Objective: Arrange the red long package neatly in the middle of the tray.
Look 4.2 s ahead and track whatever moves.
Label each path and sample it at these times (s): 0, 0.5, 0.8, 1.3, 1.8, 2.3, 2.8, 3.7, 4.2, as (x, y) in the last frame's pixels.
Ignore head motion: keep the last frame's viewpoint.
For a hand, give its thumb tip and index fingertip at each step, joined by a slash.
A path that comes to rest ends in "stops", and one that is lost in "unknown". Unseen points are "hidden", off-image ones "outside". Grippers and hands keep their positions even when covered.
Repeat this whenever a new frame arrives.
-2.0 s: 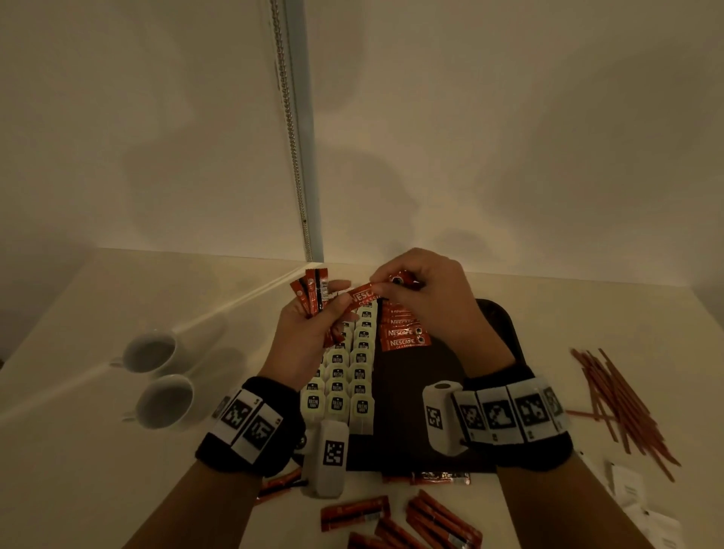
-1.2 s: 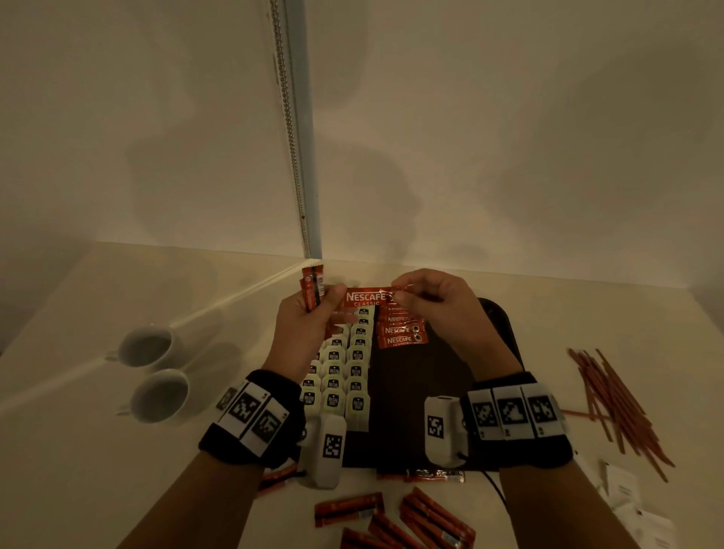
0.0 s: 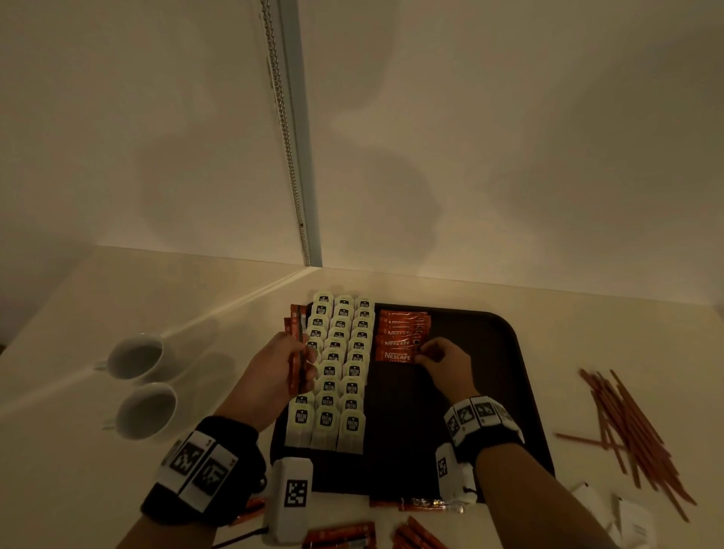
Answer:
red Nescafe sachet: (299, 334) (349, 327) (344, 326) (342, 338) (351, 326) (348, 325) (399, 373) (396, 362) hidden
red Nescafe sachet: (291, 336) (316, 325) (303, 313) (300, 305) (304, 322) (292, 312) (270, 342) (292, 347) (348, 353)
left hand: (304, 343)/(312, 343) (338, 346)/(338, 334) (346, 346)/(330, 320) (340, 314)/(333, 306) (335, 334)/(337, 328) (322, 318)/(325, 318) (285, 335)/(300, 336) (294, 353)/(300, 347) (332, 345)/(351, 328)
right hand: (418, 358)/(420, 349) (392, 317)/(393, 318) (365, 325)/(359, 315) (340, 344)/(343, 314) (361, 313)/(361, 306) (375, 319)/(373, 315) (423, 376)/(419, 367) (417, 360)/(424, 352) (357, 345)/(347, 330)

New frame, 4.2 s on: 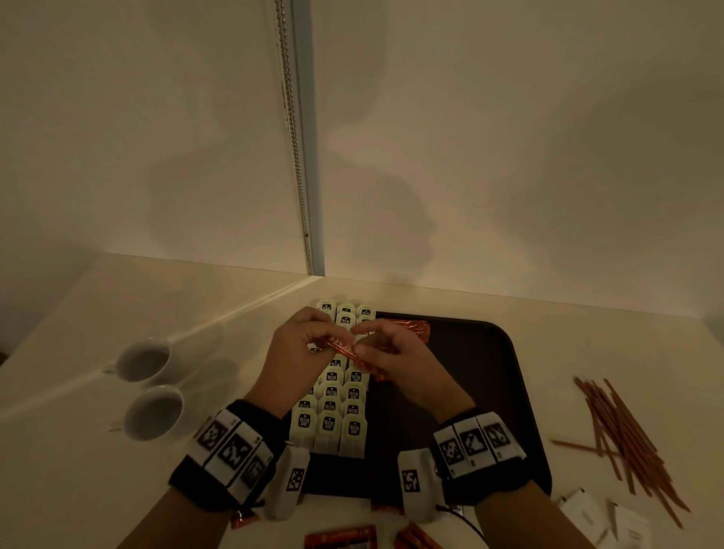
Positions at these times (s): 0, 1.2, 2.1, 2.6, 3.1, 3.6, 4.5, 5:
red Nescafe sachet: (353, 355) (341, 326) (403, 363) (399, 375) stops
bunch of red Nescafe sachets: (415, 538) (415, 538) (415, 538) (415, 538) (415, 538) (415, 538) outside outside
left hand: (337, 348)/(356, 331) (333, 331)/(333, 312) (260, 400)/(268, 390) (161, 514)/(175, 505) (154, 520)/(168, 514) outside outside outside
right hand: (360, 348)/(351, 333) (370, 316)/(365, 313) (432, 373)/(429, 367) (422, 379)/(423, 372) (419, 375)/(424, 368) (407, 506)/(416, 500) outside/(408, 544) outside/(407, 542)

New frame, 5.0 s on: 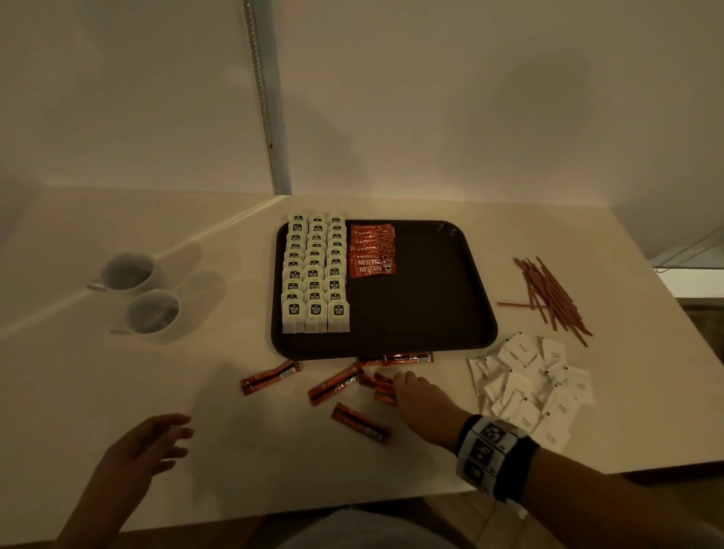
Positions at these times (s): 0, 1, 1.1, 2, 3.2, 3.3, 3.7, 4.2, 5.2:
bunch of red Nescafe sachets: (384, 388) (328, 249) (327, 244) (328, 260) (301, 217) (288, 221) (266, 238) (262, 241) (300, 224)
red Nescafe sachet: hidden hidden hidden (352, 253) (355, 226) (360, 219) (370, 276) (371, 275) (372, 255)
left hand: (174, 431)/(190, 425) (328, 224)/(329, 212) (329, 223)/(327, 213) (349, 228)/(355, 236) (333, 219)/(329, 218) (318, 215)/(316, 223) (290, 233)/(290, 241) (289, 238)/(289, 246) (305, 212)/(316, 228)
right hand: (388, 397)/(391, 382) (332, 239)/(321, 245) (341, 250)/(326, 241) (347, 241)/(353, 213) (381, 220)/(374, 215) (392, 223)/(385, 218) (390, 273)/(386, 267) (392, 270)/(389, 264) (359, 197)/(353, 193)

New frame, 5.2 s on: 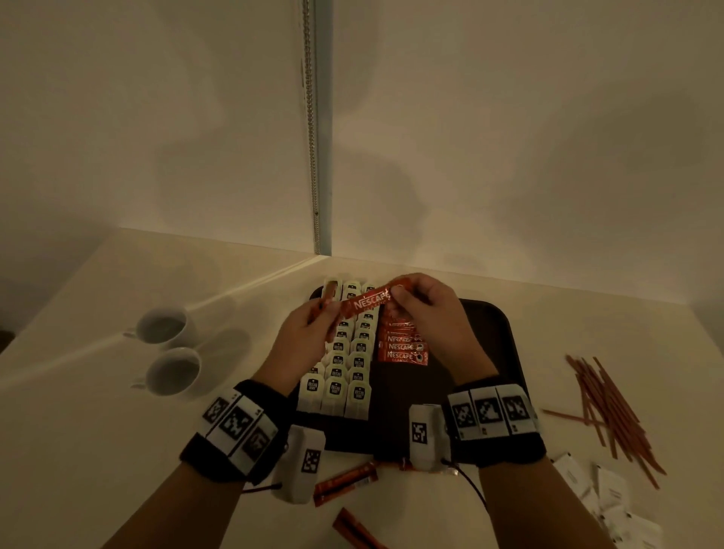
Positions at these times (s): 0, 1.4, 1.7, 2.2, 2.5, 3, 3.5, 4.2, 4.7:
bunch of red Nescafe sachets: (330, 310) (311, 296) (289, 323) (291, 324) (294, 326) (337, 324) (318, 301) (320, 307) (300, 325)
red Nescafe sachet: (371, 300) (381, 303) (403, 360) (401, 360) (400, 362) (399, 365) (399, 365) (399, 365) hidden
red Nescafe sachet: hidden hidden hidden hidden hidden hidden (361, 314) (363, 320) (403, 357)
left hand: (337, 299)/(345, 317) (334, 293)/(333, 302) (295, 315)/(295, 317) (298, 315)/(301, 314) (301, 316)/(305, 316) (347, 309)/(353, 319) (350, 309)/(346, 302) (348, 311)/(340, 309) (299, 317)/(309, 326)
right hand: (396, 289)/(389, 285) (409, 312)/(406, 304) (430, 359)/(426, 353) (425, 362)/(424, 355) (425, 361)/(424, 353) (381, 306)/(372, 312) (387, 313)/(385, 310) (394, 321)/(384, 310) (430, 355)/(426, 350)

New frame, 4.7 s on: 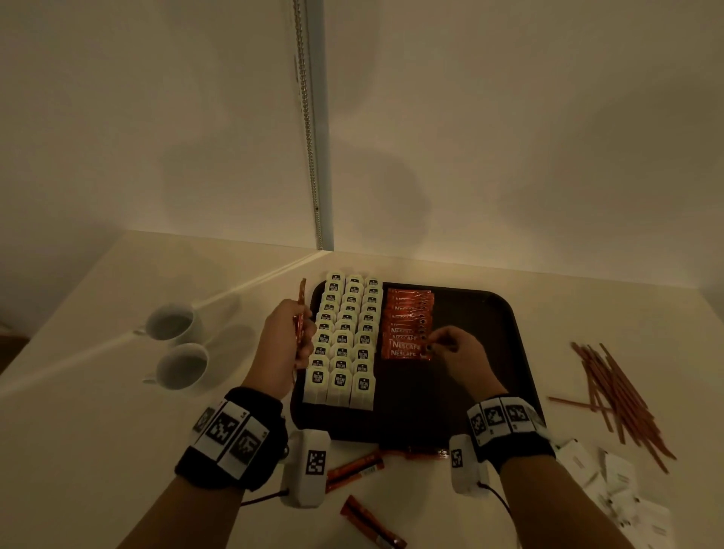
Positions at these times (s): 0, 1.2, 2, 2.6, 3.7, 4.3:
bunch of red Nescafe sachets: (301, 317) (341, 319) hidden hidden hidden hidden
red Nescafe sachet: hidden hidden (367, 307) (363, 310) (406, 328) (406, 362)
red Nescafe sachet: hidden hidden (320, 308) (319, 314) (307, 340) (301, 332)
left hand: (301, 309)/(311, 318) (341, 331)/(345, 317) (349, 309)/(345, 293) (356, 304)/(354, 304) (301, 320)/(315, 335) (301, 310)/(312, 308)
right hand: (433, 345)/(429, 340) (419, 324)/(421, 327) (386, 315)/(379, 296) (377, 318)/(376, 309) (433, 335)/(430, 328) (428, 366)/(428, 358)

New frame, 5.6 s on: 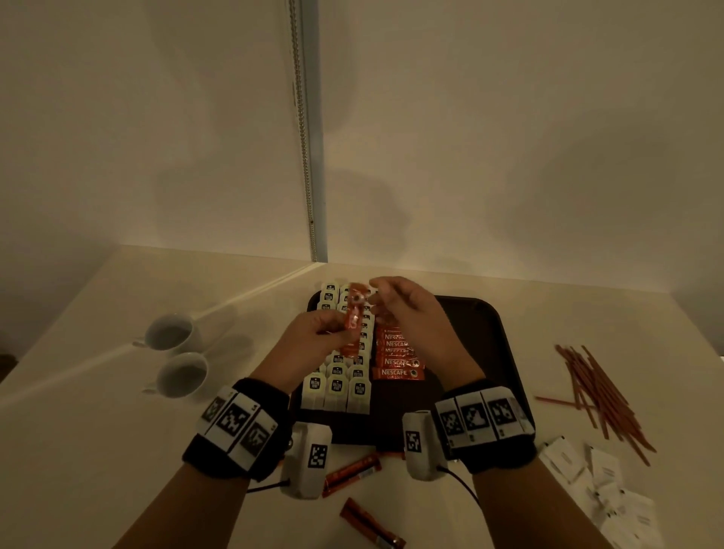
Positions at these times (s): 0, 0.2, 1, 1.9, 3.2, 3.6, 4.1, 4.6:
red Nescafe sachet: (354, 319) (341, 301) (359, 321) (397, 376) stops
red Nescafe sachet: hidden hidden hidden (283, 456) (288, 453) (302, 476) hidden hidden
red Nescafe sachet: (352, 473) (352, 473) (352, 473) (352, 473) (352, 473) (352, 473) (354, 476) (370, 476)
red Nescafe sachet: (424, 453) (424, 453) (424, 453) (424, 453) (420, 459) (410, 462) (414, 494) (399, 503)
left hand: (358, 332)/(362, 328) (352, 313)/(360, 313) (350, 313)/(347, 303) (195, 487)/(206, 481) (289, 455)/(284, 442) (317, 485)/(315, 463) (344, 474)/(349, 465) (383, 494)/(374, 486)
right hand: (380, 288)/(370, 285) (353, 324)/(359, 300) (386, 327)/(376, 315) (419, 379)/(419, 372) (414, 465)/(404, 448) (413, 484)/(407, 442) (427, 494)/(410, 452) (415, 504)/(400, 456)

